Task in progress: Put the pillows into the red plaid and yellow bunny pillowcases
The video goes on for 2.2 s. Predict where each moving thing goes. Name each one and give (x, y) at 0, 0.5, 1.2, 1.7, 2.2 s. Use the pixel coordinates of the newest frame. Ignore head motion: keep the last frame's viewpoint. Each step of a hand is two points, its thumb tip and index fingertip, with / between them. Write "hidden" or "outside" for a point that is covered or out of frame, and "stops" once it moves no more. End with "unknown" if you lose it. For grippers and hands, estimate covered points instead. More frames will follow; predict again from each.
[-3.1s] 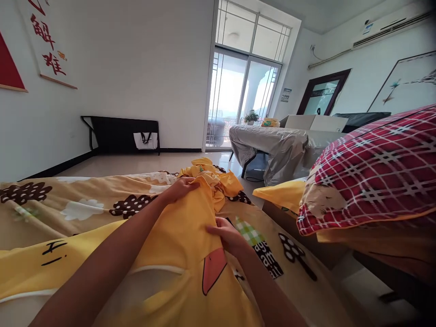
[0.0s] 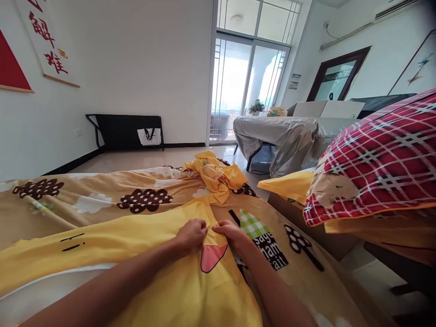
left hand: (206, 229)/(205, 236) (212, 224)/(204, 230) (208, 233)/(205, 239) (208, 228)/(202, 236) (157, 271)/(184, 255)

